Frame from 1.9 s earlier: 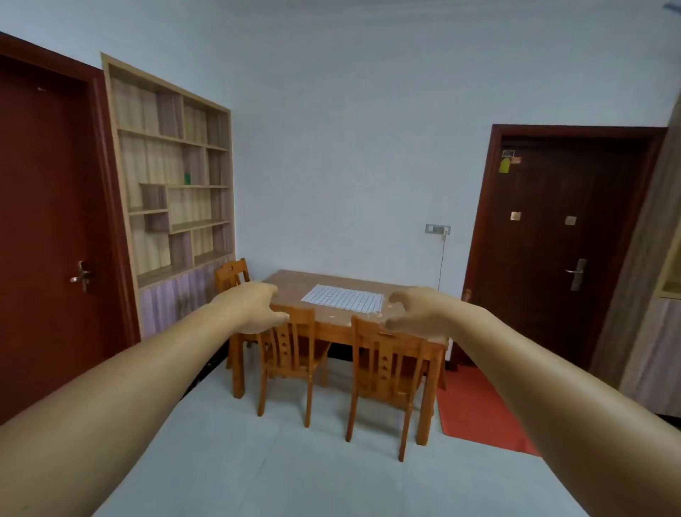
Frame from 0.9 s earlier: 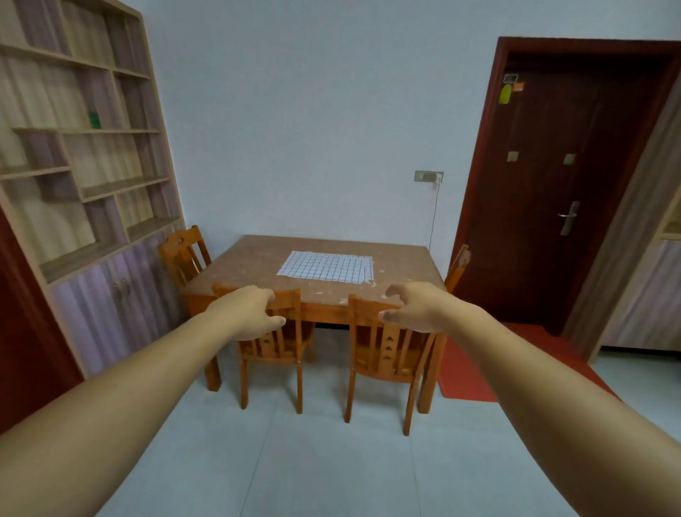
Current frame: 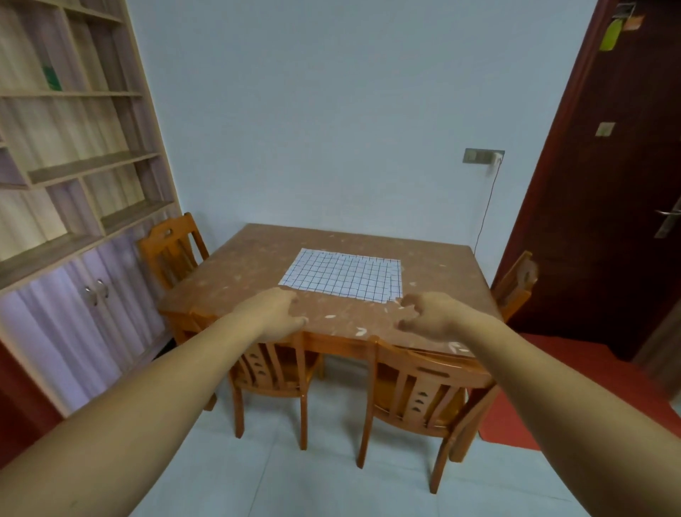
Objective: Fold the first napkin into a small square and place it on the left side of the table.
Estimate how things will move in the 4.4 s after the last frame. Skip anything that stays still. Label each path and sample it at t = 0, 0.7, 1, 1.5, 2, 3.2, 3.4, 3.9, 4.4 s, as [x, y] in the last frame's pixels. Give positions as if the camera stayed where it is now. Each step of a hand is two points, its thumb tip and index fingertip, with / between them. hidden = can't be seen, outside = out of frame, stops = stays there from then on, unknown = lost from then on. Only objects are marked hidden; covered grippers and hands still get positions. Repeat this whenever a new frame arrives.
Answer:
white checkered napkin: [346, 276] [346, 276] [346, 276] [346, 276] [346, 276] [343, 274] [343, 275] [344, 272] [334, 259]
left hand: [309, 317]/[298, 292] [307, 264]/[301, 258] [316, 253]/[312, 247] [321, 248]/[318, 241] [317, 260]/[320, 253] [325, 295]/[329, 286] [324, 291]/[327, 289] [327, 277]/[325, 279] [334, 253]/[332, 248]
right hand: [394, 322]/[400, 301] [362, 268]/[372, 261] [362, 254]/[370, 251] [358, 249]/[364, 246] [349, 256]/[358, 252] [344, 294]/[350, 284] [348, 293]/[350, 290] [351, 284]/[351, 281] [348, 265]/[346, 256]

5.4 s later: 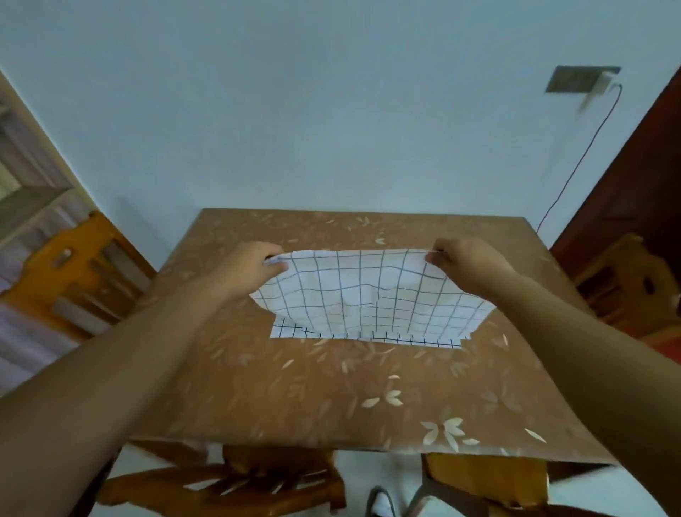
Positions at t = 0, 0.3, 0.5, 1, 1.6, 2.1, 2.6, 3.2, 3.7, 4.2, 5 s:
white checkered napkin: [370, 292] [374, 294] [377, 299] [370, 306] [346, 310] [345, 318] [365, 310] [324, 277] [344, 295] [356, 288] [347, 286]
left hand: [286, 265]/[271, 273] [279, 249]/[275, 239] [276, 244]/[271, 232] [293, 247]/[286, 246] [339, 257]/[341, 252] [339, 250]/[346, 237] [339, 239]/[340, 235] [305, 216]/[303, 212] [283, 221]/[283, 215] [295, 206]/[297, 209] [277, 212]/[265, 198]
right hand: [428, 254]/[440, 264] [458, 250]/[464, 259] [475, 242]/[480, 251] [435, 238]/[435, 244] [384, 263]/[374, 264] [371, 253]/[367, 252] [365, 246]/[375, 247] [416, 276]/[417, 274] [417, 247]/[429, 240] [446, 233]/[444, 226] [396, 208]/[393, 216]

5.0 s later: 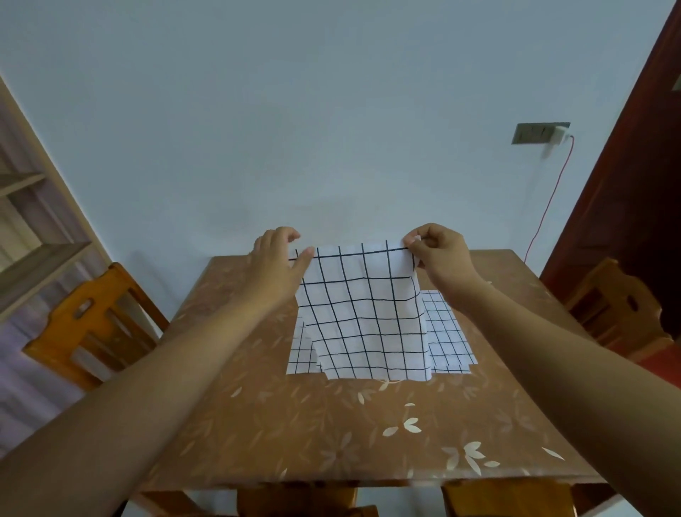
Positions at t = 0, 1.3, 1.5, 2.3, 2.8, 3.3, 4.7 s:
white checkered napkin: [365, 312] [339, 321] [334, 311] [325, 293] [323, 308] [367, 321] [359, 290]
left hand: [310, 248]/[298, 237] [325, 234]/[318, 244] [323, 227]/[314, 235] [297, 198]/[292, 210] [325, 216]/[317, 225] [312, 293]/[315, 278] [301, 234]/[329, 250]
right hand: [407, 239]/[405, 246] [376, 286]/[384, 296] [374, 292]/[385, 306] [425, 331]/[427, 341] [339, 239]/[351, 253] [386, 220]/[407, 243] [397, 244]/[369, 255]

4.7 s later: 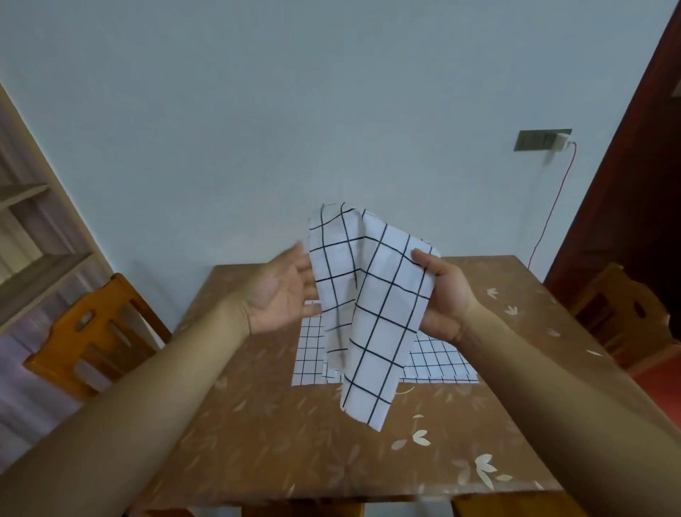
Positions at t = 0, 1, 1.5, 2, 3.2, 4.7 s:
white checkered napkin: [370, 304] [392, 323] [443, 311] [507, 297] [564, 311] [553, 314]
left hand: [311, 248]/[338, 263] [343, 255]/[348, 251] [389, 258]/[387, 251] [451, 264]/[448, 255] [494, 251]/[485, 236] [490, 270]/[499, 278]
right hand: [408, 256]/[379, 267] [479, 244]/[441, 259] [498, 268]/[498, 256] [559, 264]/[556, 258] [619, 223]/[606, 237] [578, 264]/[568, 278]

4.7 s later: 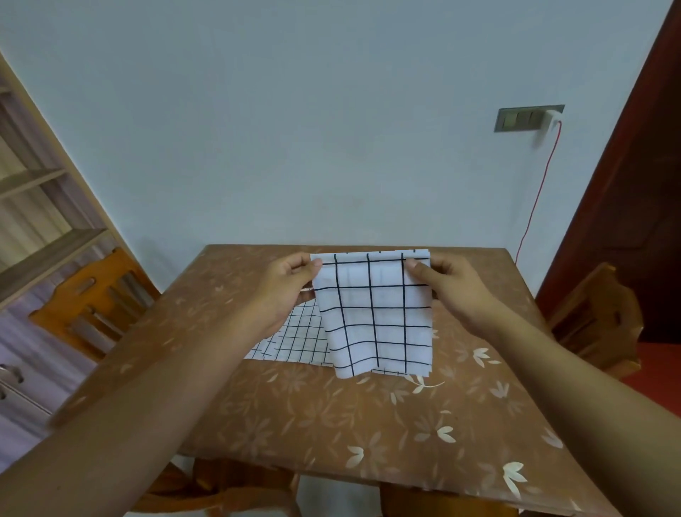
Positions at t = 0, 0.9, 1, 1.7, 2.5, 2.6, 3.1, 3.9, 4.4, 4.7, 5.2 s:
white checkered napkin: [376, 311] [383, 298] [377, 288] [371, 279] [361, 329] [362, 317] [344, 315] [325, 332] [272, 345] [203, 363] [55, 382]
left hand: [320, 262]/[325, 271] [344, 280]/[352, 275] [339, 273]/[346, 269] [314, 282]/[329, 271] [347, 287]/[350, 266] [337, 293]/[338, 279] [325, 275]/[320, 260] [290, 282]/[296, 282] [258, 294]/[254, 305] [184, 308]/[174, 324] [3, 329]/[3, 343]
right hand: [409, 262]/[402, 275] [424, 239]/[399, 247] [408, 263]/[385, 268] [405, 280]/[383, 269] [363, 308]/[355, 306] [366, 301]/[358, 295] [349, 301]/[338, 285] [335, 265]/[326, 288] [273, 276]/[263, 302] [184, 292]/[204, 323] [91, 366]/[80, 376]

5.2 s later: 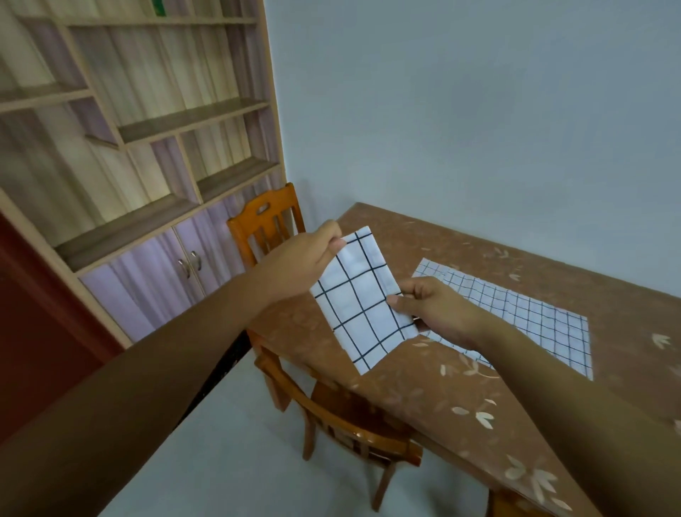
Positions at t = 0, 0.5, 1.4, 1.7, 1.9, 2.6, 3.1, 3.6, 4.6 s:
white checkered napkin: [363, 298] [293, 287] [329, 254] [341, 258] [343, 259] [320, 260] [330, 254] stops
left hand: [343, 239]/[332, 250] [273, 231]/[277, 229] [315, 246]/[316, 241] [324, 265]/[327, 258] [326, 265]/[330, 258] [305, 266]/[305, 251] [317, 258]/[320, 252] [331, 253]/[335, 244] [323, 266]/[327, 252]
right hand: [390, 296]/[376, 301] [308, 275]/[300, 275] [345, 260]/[342, 261] [349, 270]/[348, 261] [352, 273]/[351, 270] [325, 277]/[328, 272] [336, 266]/[339, 264] [338, 254]/[343, 249] [327, 266]/[341, 259]

